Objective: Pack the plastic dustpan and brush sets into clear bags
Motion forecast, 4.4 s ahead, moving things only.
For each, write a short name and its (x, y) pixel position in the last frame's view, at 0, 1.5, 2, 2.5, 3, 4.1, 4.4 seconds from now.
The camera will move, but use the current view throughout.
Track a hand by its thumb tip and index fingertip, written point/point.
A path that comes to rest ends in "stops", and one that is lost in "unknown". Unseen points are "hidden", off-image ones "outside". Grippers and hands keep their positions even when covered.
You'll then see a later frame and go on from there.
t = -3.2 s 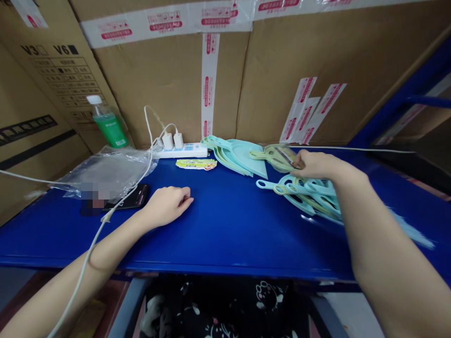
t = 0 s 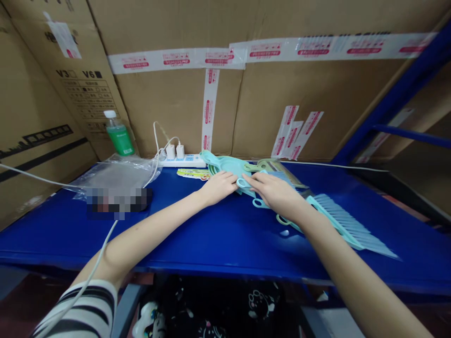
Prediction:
light blue dustpan: (233, 168) (222, 228) (218, 230) (218, 229) (221, 230) (218, 228) (219, 227)
light blue hand brush: (328, 216) (229, 233) (220, 233) (219, 233) (221, 234) (217, 227) (217, 226)
left hand: (235, 186)/(233, 188) (209, 239)/(206, 234) (186, 200)/(181, 215) (189, 204)/(190, 212) (192, 210)/(194, 214) (192, 215)/(190, 218) (189, 217)/(188, 221)
right hand: (249, 186)/(236, 180) (192, 217)/(187, 211) (184, 218)/(182, 213) (194, 226)/(185, 203) (194, 225)/(184, 202) (227, 186)/(221, 188) (223, 183)/(218, 186)

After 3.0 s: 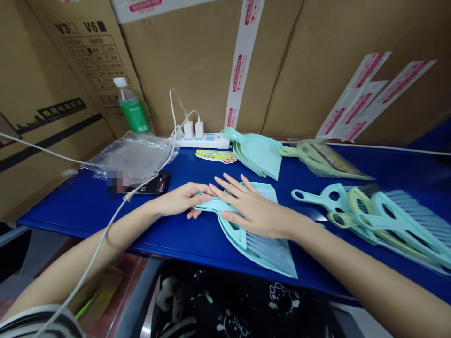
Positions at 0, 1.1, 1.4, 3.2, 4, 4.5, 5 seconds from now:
light blue hand brush: (250, 228) (245, 220) (246, 218) (242, 224) (241, 226) (240, 224) (238, 224)
yellow-green label card: hidden hidden hidden (255, 221) (261, 231) stops
left hand: (216, 199)/(217, 202) (216, 205)/(212, 206) (211, 206)/(210, 210) (211, 208)/(211, 213) (211, 207)/(211, 213) (209, 205)/(210, 212) (204, 188)/(202, 197)
right hand: (218, 217)/(205, 188) (257, 171)/(247, 173) (252, 167)/(245, 170) (260, 241)/(254, 238) (256, 248)/(240, 194) (255, 221)/(243, 181) (250, 205)/(237, 180)

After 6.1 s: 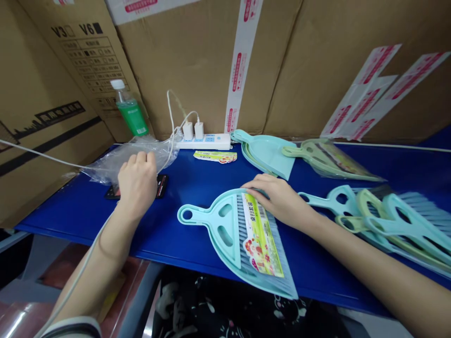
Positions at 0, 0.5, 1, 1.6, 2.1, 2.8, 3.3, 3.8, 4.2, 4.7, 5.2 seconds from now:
light blue dustpan: (249, 235) (266, 225) (298, 202) (303, 214) (307, 219) (275, 217) (279, 214) (282, 218) (268, 220) (255, 227) (245, 230)
light blue hand brush: (239, 229) (259, 219) (288, 196) (289, 207) (292, 212) (265, 210) (268, 207) (270, 210) (258, 213) (245, 220) (237, 221)
yellow-green label card: (261, 238) (283, 225) (315, 203) (316, 213) (322, 219) (293, 219) (297, 217) (302, 220) (287, 222) (270, 230) (259, 233)
clear plastic bag: (131, 158) (148, 155) (214, 191) (203, 193) (205, 193) (213, 199) (213, 205) (213, 206) (217, 211) (220, 221) (223, 227)
left hand: (147, 167)/(155, 163) (173, 171)/(180, 169) (203, 207)/(211, 211) (208, 209)/(214, 213) (214, 210)/(215, 214) (219, 220)/(223, 223) (189, 183)/(194, 181) (185, 186)/(184, 188) (190, 188)/(196, 187) (199, 190)/(200, 195) (193, 187)/(196, 194)
right hand: (247, 188)/(239, 194) (269, 174)/(267, 184) (299, 158)/(295, 163) (292, 168)/(291, 179) (293, 172)/(295, 183) (281, 173)/(280, 183) (285, 173)/(285, 182) (283, 175)/(284, 186) (278, 177)/(278, 186) (265, 183)/(263, 192) (256, 181)/(253, 189)

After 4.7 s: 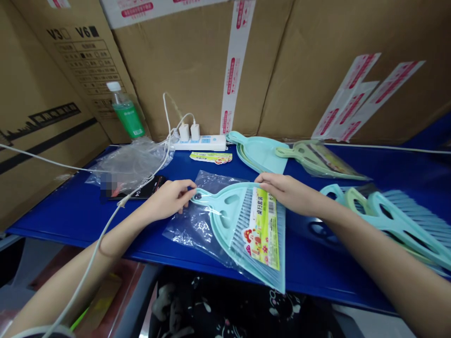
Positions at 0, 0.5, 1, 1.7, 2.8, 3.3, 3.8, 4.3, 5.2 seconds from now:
light blue dustpan: (248, 225) (239, 229) (240, 223) (232, 218) (223, 208) (223, 207) (224, 206) (224, 207) (226, 209)
light blue hand brush: (239, 219) (231, 220) (233, 217) (223, 211) (219, 203) stops
yellow-green label card: (263, 228) (251, 232) (255, 225) (244, 218) (236, 208) (237, 207) (237, 206) (237, 208) (237, 210)
clear plastic bag: (215, 221) (218, 226) (223, 226) (225, 224) (230, 216) (232, 215) (233, 213) (233, 214) (233, 219)
left hand: (195, 191)/(196, 195) (189, 188)/(192, 195) (189, 188)/(190, 196) (184, 185)/(184, 195) (175, 181)/(178, 189) (175, 182)/(177, 190) (175, 182)/(178, 189) (176, 182)/(179, 187) (193, 194)/(202, 197)
right hand: (258, 183)/(257, 191) (249, 181)/(246, 189) (249, 176)/(240, 187) (254, 178)/(243, 179) (251, 202)/(254, 187) (259, 193)/(258, 187) (264, 189)/(261, 189) (262, 184)/(267, 192) (263, 185)/(257, 185)

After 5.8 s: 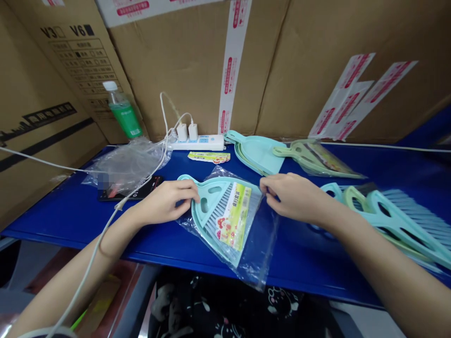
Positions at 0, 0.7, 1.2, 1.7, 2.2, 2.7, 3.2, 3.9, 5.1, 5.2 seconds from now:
light blue dustpan: (224, 215) (225, 215) (223, 216) (224, 217) (226, 212) (229, 200) (226, 201) (234, 198) stops
light blue hand brush: (218, 207) (218, 208) (218, 209) (218, 209) (221, 204) (227, 194) (225, 194) (232, 192) stops
yellow-green label card: (235, 217) (234, 217) (231, 222) (231, 222) (233, 216) (231, 207) (228, 209) (236, 206) (230, 205) (230, 205)
clear plastic bag: (233, 225) (232, 225) (230, 226) (230, 227) (234, 223) (233, 214) (228, 214) (235, 210) stops
left hand: (190, 198)/(199, 207) (190, 197)/(199, 206) (191, 197)/(199, 206) (193, 198)/(201, 206) (203, 229)/(208, 229) (189, 195)/(198, 204) (199, 198)/(199, 199) (205, 206)/(210, 198) (206, 232)/(211, 225) (204, 250)/(212, 225)
right hand: (267, 194)/(264, 197) (251, 195)/(243, 189) (234, 208)/(222, 188) (236, 204)/(226, 186) (263, 196)/(236, 192) (273, 219)/(248, 209) (248, 197)/(244, 189) (261, 184)/(250, 171) (248, 223)/(260, 223) (249, 225)/(263, 226)

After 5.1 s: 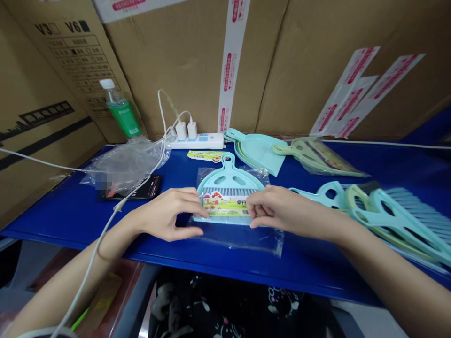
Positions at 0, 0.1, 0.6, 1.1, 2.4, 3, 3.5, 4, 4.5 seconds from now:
clear plastic bag: (233, 209) (233, 209) (232, 208) (233, 207) (233, 199) (234, 200) (233, 202) stops
left hand: (204, 232)/(210, 225) (203, 250)/(211, 225) (195, 232)/(209, 230) (199, 219)/(195, 231) (203, 208)/(213, 209) (203, 211)/(212, 216) (209, 215)/(212, 207) (208, 208)/(211, 202) (205, 203)/(209, 203)
right hand: (247, 223)/(260, 222) (249, 225)/(263, 226) (251, 236)/(261, 234) (247, 242)/(258, 231) (250, 222)/(258, 219) (255, 214)/(262, 222) (251, 218)/(258, 222) (249, 214)/(244, 209) (251, 213)/(244, 213)

